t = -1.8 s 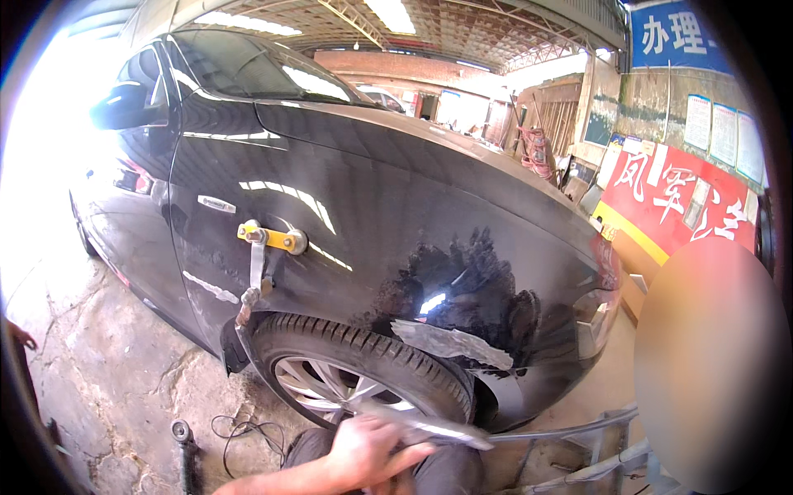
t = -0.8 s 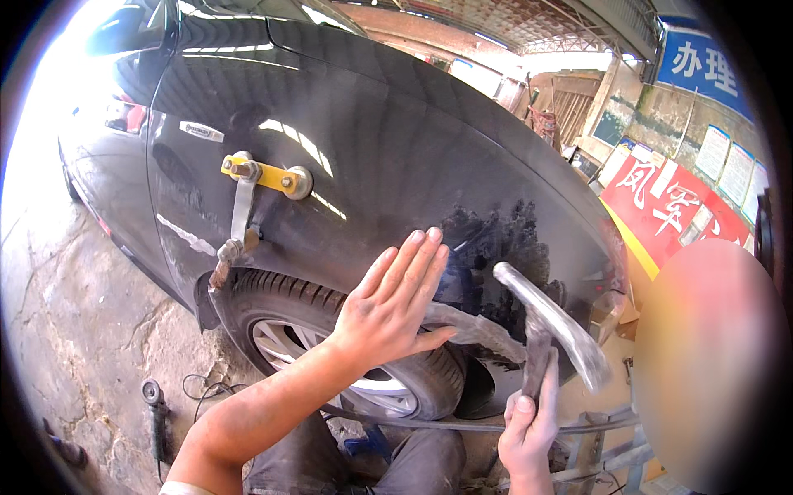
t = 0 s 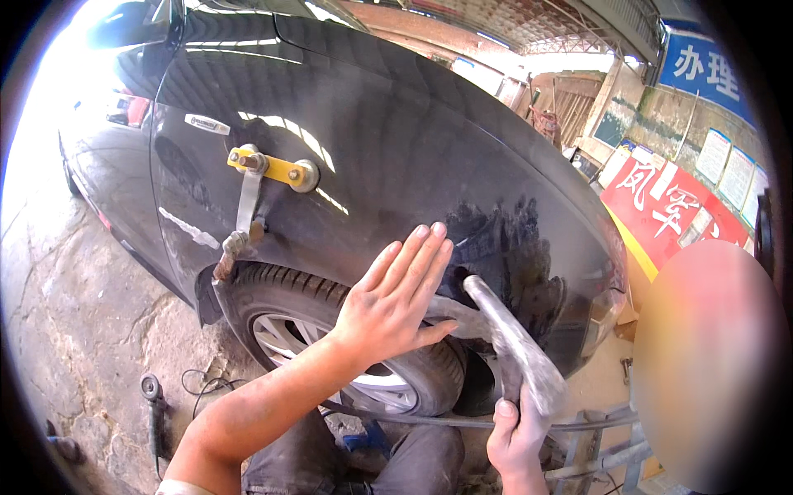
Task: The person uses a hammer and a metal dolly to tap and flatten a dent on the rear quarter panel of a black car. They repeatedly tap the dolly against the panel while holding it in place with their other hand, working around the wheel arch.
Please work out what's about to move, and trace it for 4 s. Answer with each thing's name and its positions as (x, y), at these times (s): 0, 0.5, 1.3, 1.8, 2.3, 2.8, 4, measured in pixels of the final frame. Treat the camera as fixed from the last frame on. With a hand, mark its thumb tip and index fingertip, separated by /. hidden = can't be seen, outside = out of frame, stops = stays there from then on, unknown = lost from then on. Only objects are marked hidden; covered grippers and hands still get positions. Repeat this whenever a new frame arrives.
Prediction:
metal body hammer: (511, 349) (550, 319) (562, 319) (536, 315) (523, 335) (516, 344) (547, 348)
right hand: (506, 400)/(519, 367) (536, 384)/(559, 346) (546, 380)/(557, 347) (534, 378)/(549, 345) (521, 387)/(529, 364) (519, 393)/(526, 368) (535, 390)/(531, 385)

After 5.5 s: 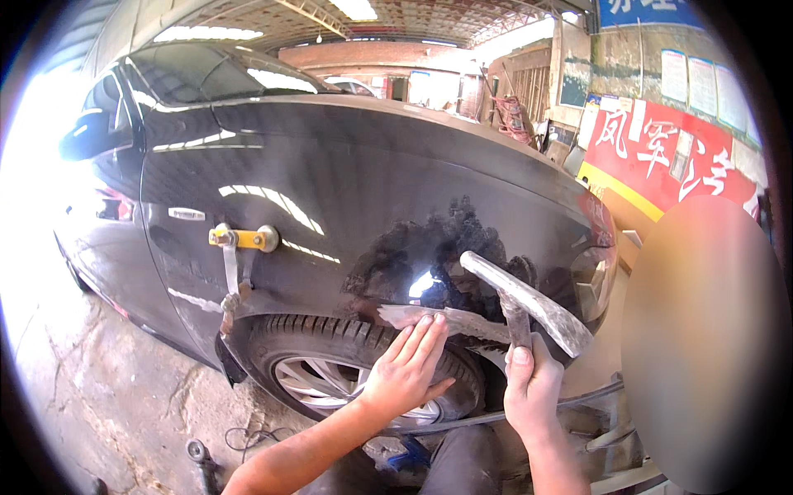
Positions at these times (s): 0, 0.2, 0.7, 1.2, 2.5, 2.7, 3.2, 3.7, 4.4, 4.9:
metal body hammer: (517, 309) (508, 309) (498, 310) (499, 306) (529, 341) (520, 343) (552, 366) (524, 391) (509, 375) (537, 433)
left hand: (450, 380)/(439, 328) (446, 382)/(435, 328) (446, 383)/(435, 328) (446, 382)/(435, 328) (481, 376)/(485, 328) (480, 379)/(484, 329) (462, 367)/(465, 314) (451, 357)/(451, 299) (452, 355)/(446, 294) (522, 314)/(509, 242)
right hand: (515, 344)/(512, 360) (509, 344)/(507, 346) (502, 344)/(502, 348) (502, 340)/(503, 349) (524, 362)/(524, 354) (515, 362)/(517, 365) (544, 393)/(530, 398) (510, 411)/(511, 390) (507, 395)/(505, 383) (522, 443)/(506, 445)

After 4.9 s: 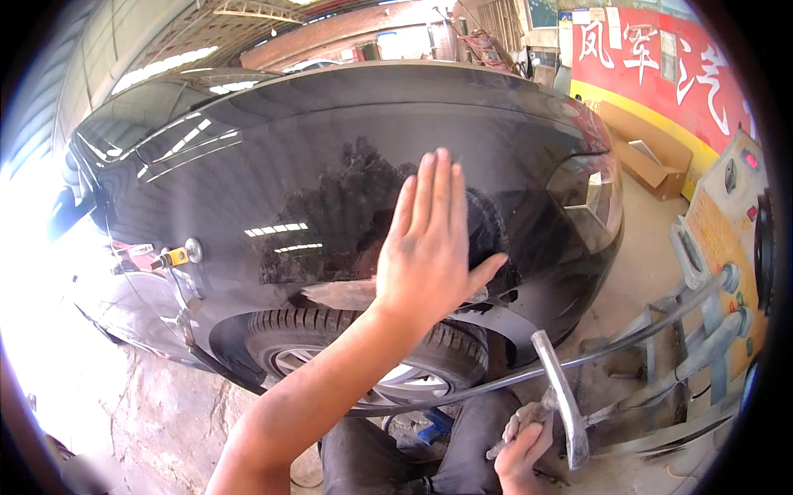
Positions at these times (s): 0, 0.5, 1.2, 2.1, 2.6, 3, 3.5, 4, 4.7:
metal body hammer: (551, 402) (515, 412) (565, 386) (571, 358) (562, 349) (560, 353) (559, 354) (551, 344) (541, 339)
left hand: (497, 262)/(451, 175) (456, 344)/(458, 282) (512, 307)/(504, 232) (506, 322)/(495, 255) (492, 350)/(493, 301) (488, 350)/(494, 305) (486, 355)/(495, 310) (485, 357)/(495, 313) (483, 362)/(495, 314)
right hand: (532, 417)/(517, 419) (490, 429)/(496, 430) (533, 426)/(519, 406) (544, 386)/(529, 375) (548, 372)/(522, 364) (540, 369)/(517, 366) stops

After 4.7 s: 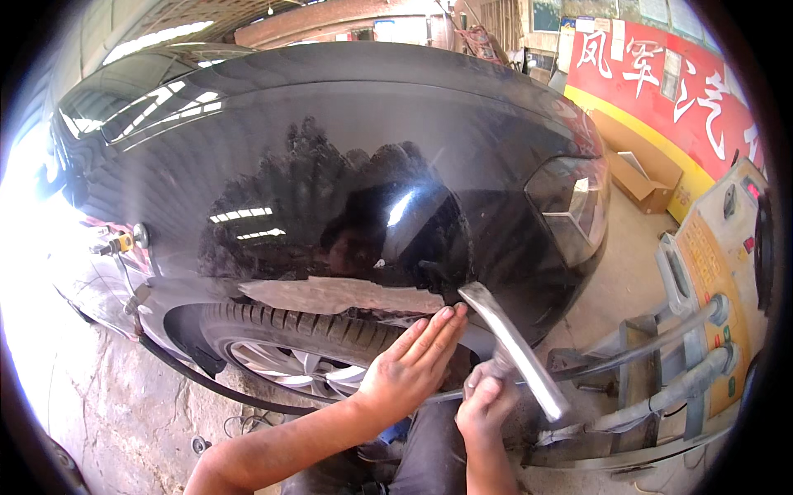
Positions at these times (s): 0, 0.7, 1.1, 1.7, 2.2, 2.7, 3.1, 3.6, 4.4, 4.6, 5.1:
metal body hammer: (506, 356) (488, 391) (461, 413) (412, 426) (363, 410) (360, 431) (351, 398) (344, 429) (364, 424) (366, 405) (383, 423)
left hand: (442, 372)/(457, 324) (401, 354)/(399, 309) (401, 346)/(419, 311) (316, 330)/(306, 300) (334, 340)/(326, 307) (319, 336)/(290, 308) (318, 335)/(290, 310) (317, 332)/(290, 308) (316, 333)/(289, 309) (315, 333)/(291, 309) (353, 334)/(350, 302)
right hand: (498, 386)/(481, 387) (460, 416)/(456, 398) (435, 420)/(443, 420) (394, 437)/(422, 419) (365, 428)/(394, 403) (359, 431)/(387, 407) (351, 415)/(386, 398) (347, 425)/(384, 403) (358, 425)/(395, 402) (362, 417)/(400, 397) (377, 432)/(405, 414)

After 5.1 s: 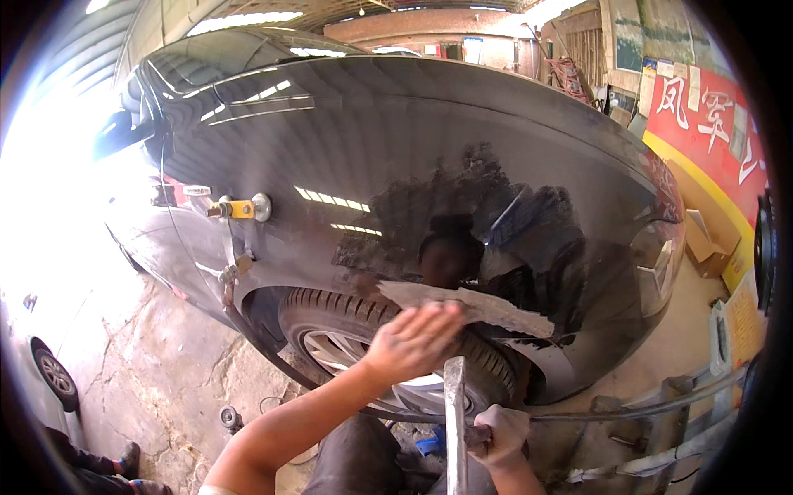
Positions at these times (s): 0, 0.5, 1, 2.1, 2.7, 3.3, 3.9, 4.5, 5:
metal body hammer: (461, 431) (439, 432) (447, 411) (459, 404) (459, 434) (474, 410) (446, 423) (402, 381) (398, 391)
left hand: (446, 343)/(457, 313) (415, 333)/(416, 305) (411, 333)/(408, 304) (410, 336)/(396, 304) (459, 347)/(478, 321) (417, 339)/(405, 307) (430, 331)/(434, 299) (380, 320)/(372, 295) (401, 331)/(367, 296)
right hand: (457, 438)/(479, 426) (434, 439)/(467, 415) (439, 425)/(469, 413) (457, 418)/(484, 408) (454, 446)/(486, 427) (473, 423)/(494, 410) (444, 439)/(479, 417) (399, 401)/(442, 392) (394, 404)/(433, 390)

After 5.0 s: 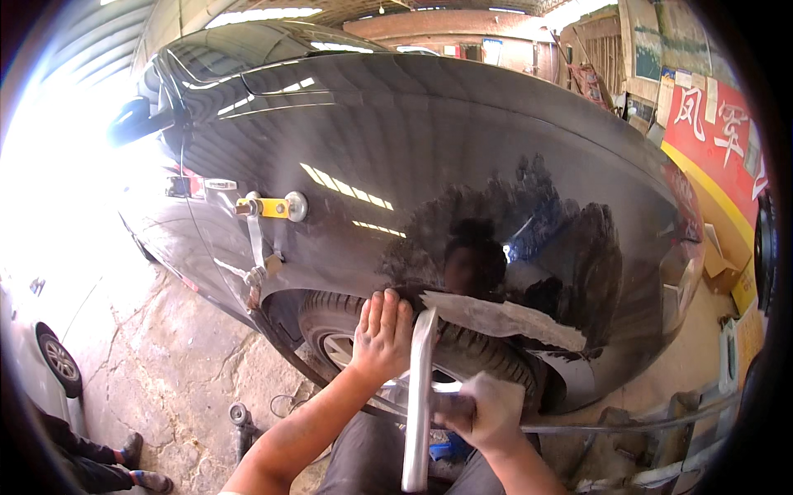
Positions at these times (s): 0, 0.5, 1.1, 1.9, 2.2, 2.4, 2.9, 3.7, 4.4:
metal body hammer: (428, 401) (422, 413) (446, 396) (449, 450) (316, 459) (254, 447) outside hidden hidden
left hand: (426, 338)/(395, 302) (428, 339)/(395, 301) (434, 345)/(397, 302) (426, 451)/(434, 418) (322, 460)/(337, 456) (239, 435)/(255, 440) outside (297, 450)/(299, 450) (597, 332)/(586, 244)
right hand: (425, 415)/(462, 399) (424, 417)/(459, 402) (440, 416)/(468, 407) (428, 462)/(430, 456) (346, 470)/(356, 458) (373, 458)/(381, 443) (483, 389)/(515, 351) (460, 394)/(504, 347) (456, 390)/(479, 355)

